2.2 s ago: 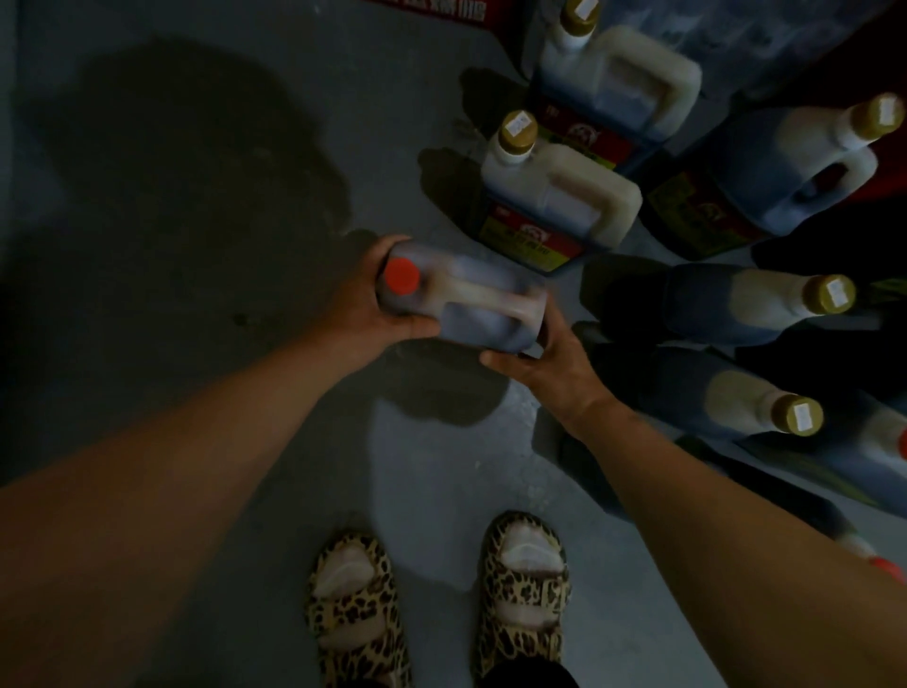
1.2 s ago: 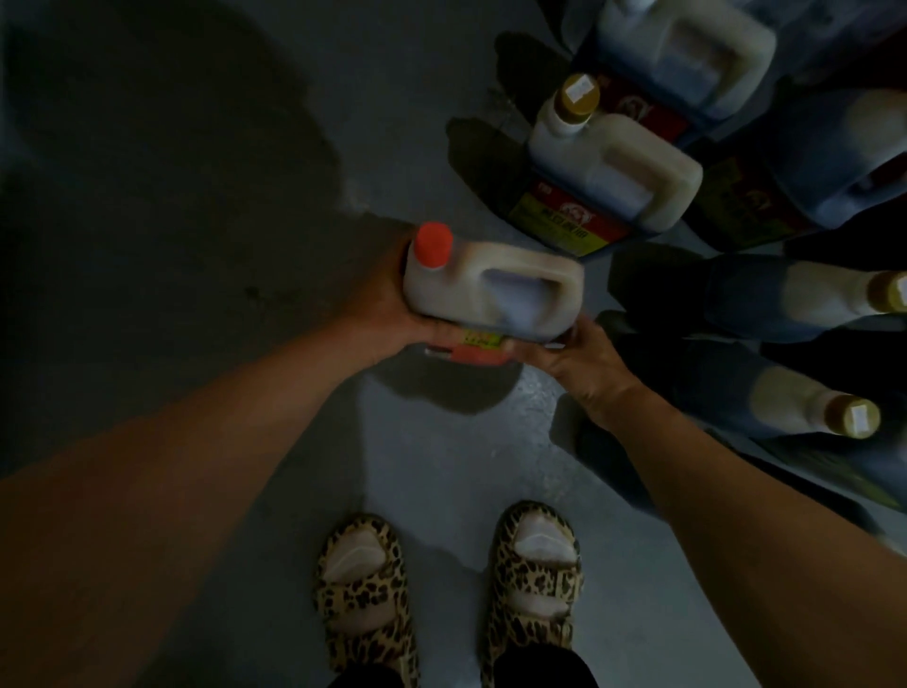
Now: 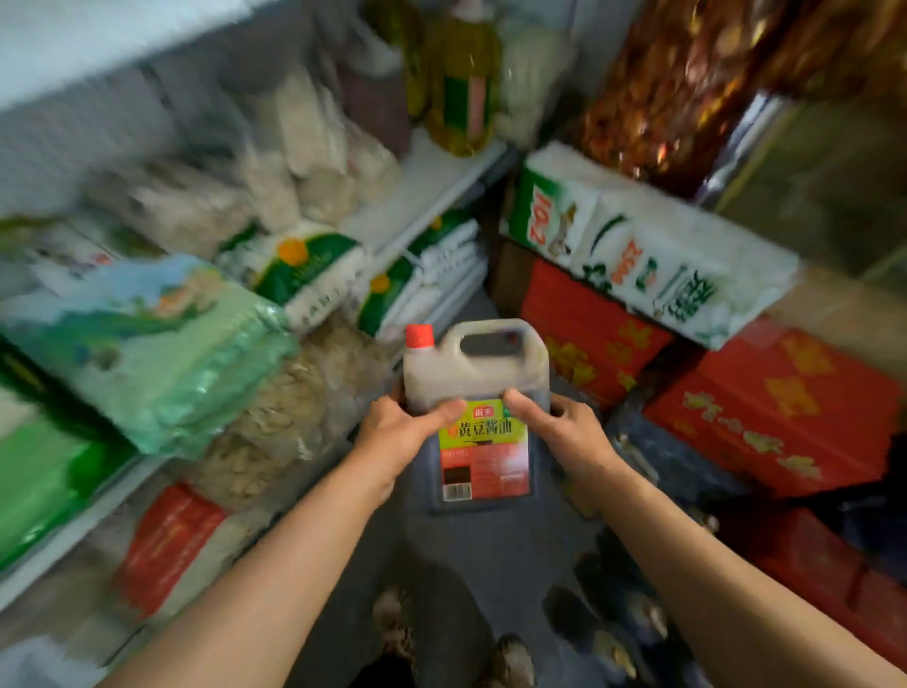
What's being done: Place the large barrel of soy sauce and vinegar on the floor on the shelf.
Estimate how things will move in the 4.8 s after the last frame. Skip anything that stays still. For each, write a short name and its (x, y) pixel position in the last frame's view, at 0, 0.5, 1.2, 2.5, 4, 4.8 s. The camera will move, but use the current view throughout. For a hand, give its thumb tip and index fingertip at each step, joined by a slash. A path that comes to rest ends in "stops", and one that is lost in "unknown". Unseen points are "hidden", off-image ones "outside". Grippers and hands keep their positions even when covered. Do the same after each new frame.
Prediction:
square soy sauce jug with red cap: (478, 414) outside outside outside hidden hidden
left hand: (465, 411)/(442, 395) outside unknown
right hand: (504, 398)/(504, 411) outside outside outside outside (751, 379)/(799, 358)

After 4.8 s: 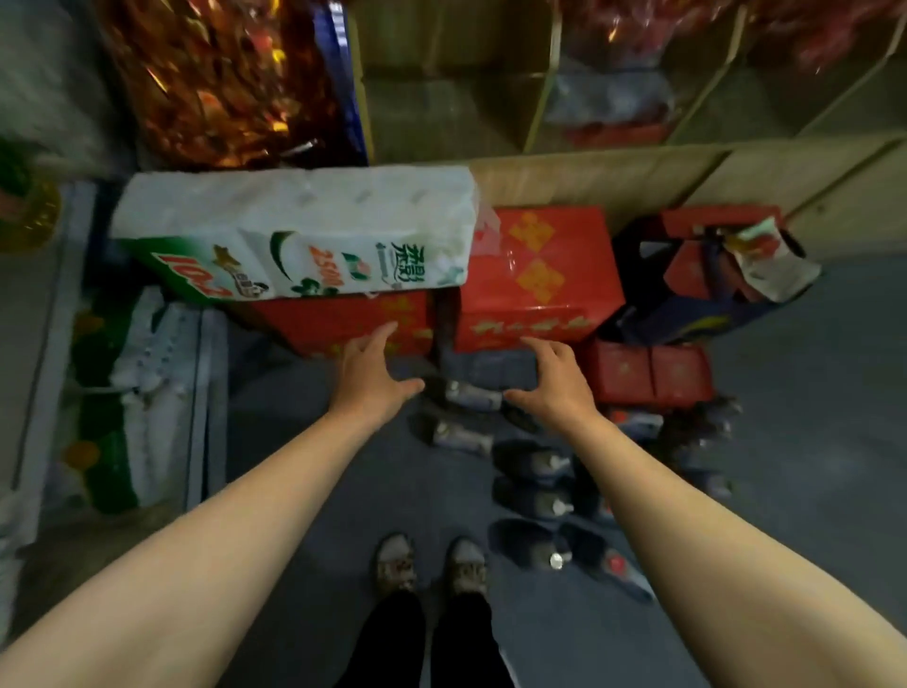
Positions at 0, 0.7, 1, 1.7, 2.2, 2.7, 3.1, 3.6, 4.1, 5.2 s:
square soy sauce jug with gold cap: (462, 438) (462, 438) (462, 438) (465, 443) (461, 455) (434, 464) (347, 442) hidden hidden hidden
left hand: (424, 375)/(392, 319) (456, 450)/(435, 423) (455, 461)/(437, 421) (451, 458)/(442, 427) (451, 465)/(440, 442) (426, 473)/(412, 450) (335, 449)/(308, 428) unknown
right hand: (502, 389)/(525, 336) (486, 463)/(506, 440) (476, 466)/(499, 435) (474, 464)/(488, 437) (469, 462)/(480, 446) (447, 467)/(453, 448) (363, 440)/(370, 415) unknown

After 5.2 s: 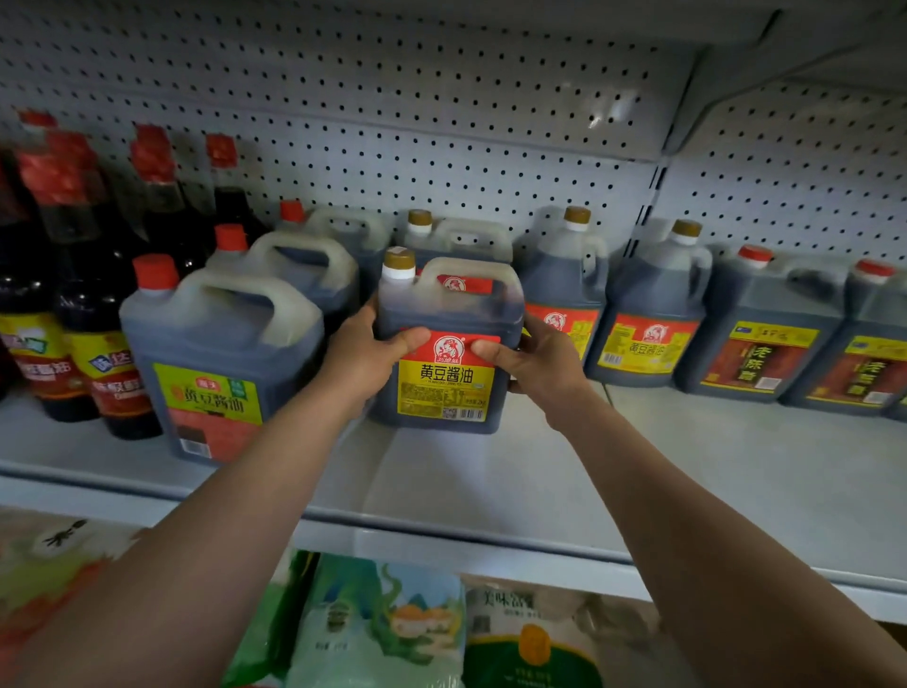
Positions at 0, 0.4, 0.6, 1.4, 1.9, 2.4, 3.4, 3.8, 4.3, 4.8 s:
square soy sauce jug with gold cap: (446, 345) (436, 328) (436, 328) (449, 367) stops
left hand: (427, 333)/(408, 303) (414, 311)/(392, 278) (415, 310)/(385, 277) (574, 413)/(549, 334) unknown
right hand: (472, 344)/(490, 322) (460, 329)/(477, 310) (447, 324)/(478, 310) (623, 468)/(707, 421) unknown

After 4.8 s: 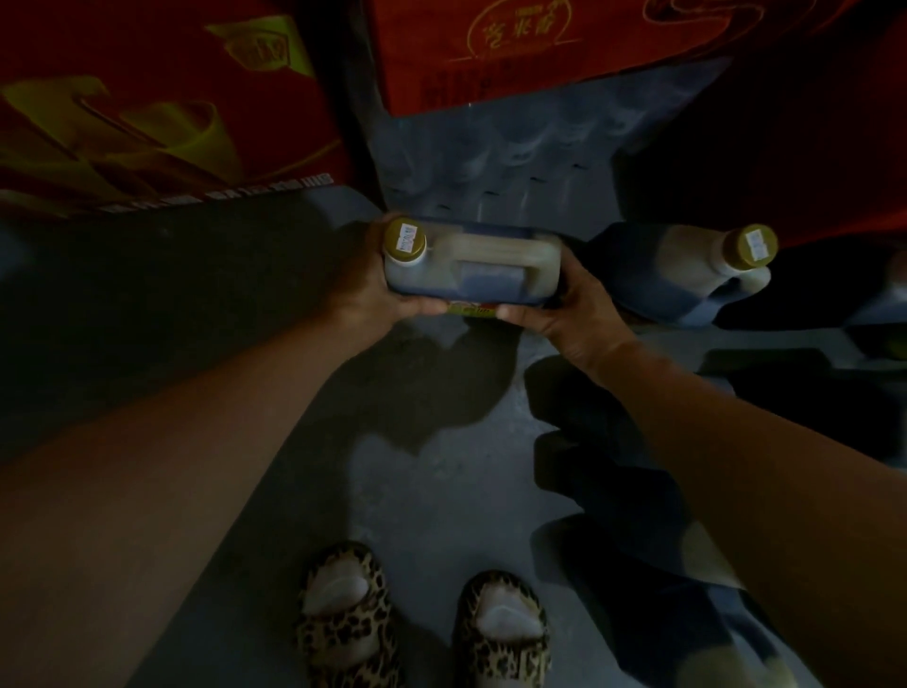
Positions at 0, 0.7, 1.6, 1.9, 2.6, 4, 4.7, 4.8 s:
square soy sauce jug with gold cap: (472, 265) (331, 580) hidden hidden hidden hidden hidden hidden
left hand: (438, 310)/(407, 230) (234, 673)/(242, 514) unknown
right hand: (500, 316)/(530, 252) (392, 570)/(413, 475) unknown

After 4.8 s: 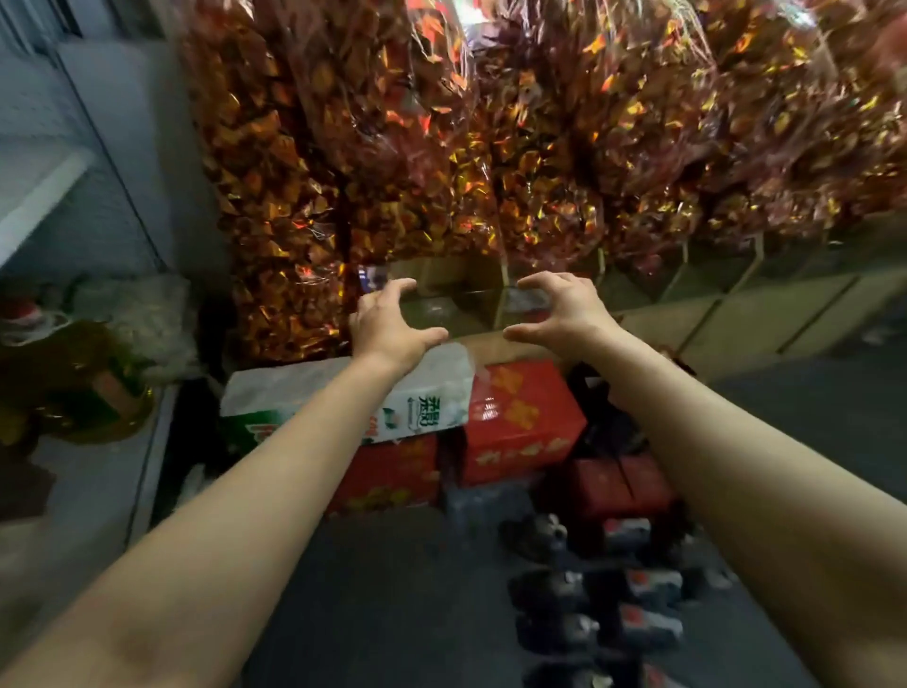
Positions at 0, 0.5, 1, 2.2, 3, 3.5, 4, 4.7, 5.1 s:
rounded soy sauce jug with gold cap: (567, 677) (567, 677) (567, 677) (567, 677) outside outside outside outside outside
left hand: (447, 329)/(410, 284) (532, 413)/(503, 364) (662, 537)/(604, 485) outside outside/(571, 684) outside outside outside outside
right hand: (504, 331)/(520, 284) (585, 424)/(607, 383) (712, 527)/(704, 469) outside outside/(600, 687) outside outside outside outside

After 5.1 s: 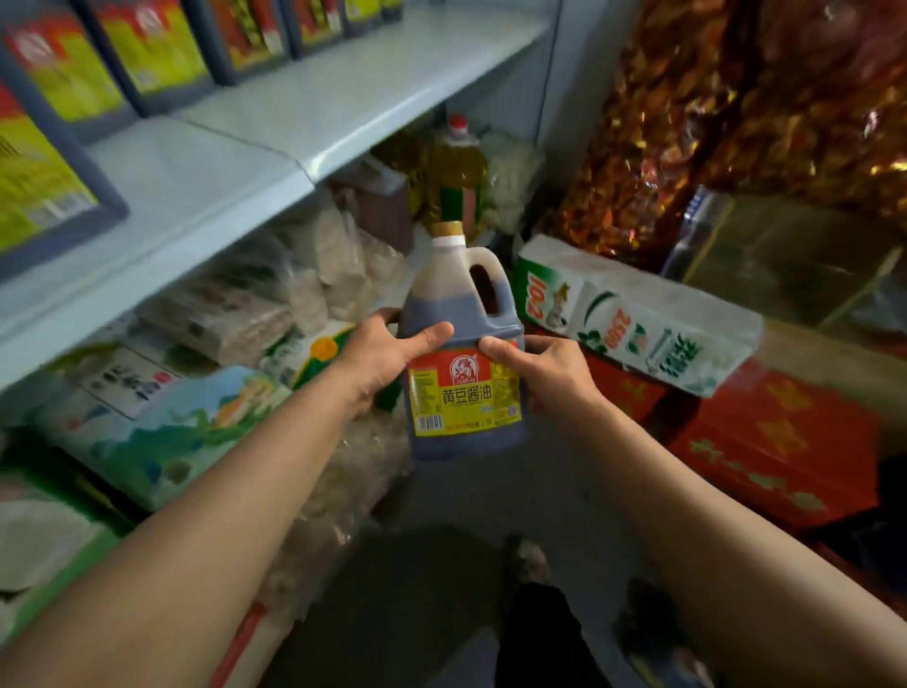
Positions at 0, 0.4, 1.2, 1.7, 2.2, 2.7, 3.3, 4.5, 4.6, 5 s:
rounded soy sauce jug with gold cap: (461, 352) (332, 76) (94, 27) (42, 14) (34, 21) (34, 21) (34, 21) hidden hidden hidden
left hand: (459, 321)/(421, 317) (314, 25)/(268, 42) (81, 2)/outside outside (34, 1)/outside (178, 2)/outside (518, 182)/(474, 122) (823, 573)/(799, 526) (784, 587)/(762, 544) (681, 626)/(666, 595)
right hand: (476, 345)/(487, 355) (348, 47)/(362, 79) (128, 30)/(118, 10) outside/(67, 5) (108, 33)/outside (234, 8)/outside (592, 196)/(626, 110) (895, 634)/outside (840, 640)/(865, 625) (696, 666)/(719, 664)

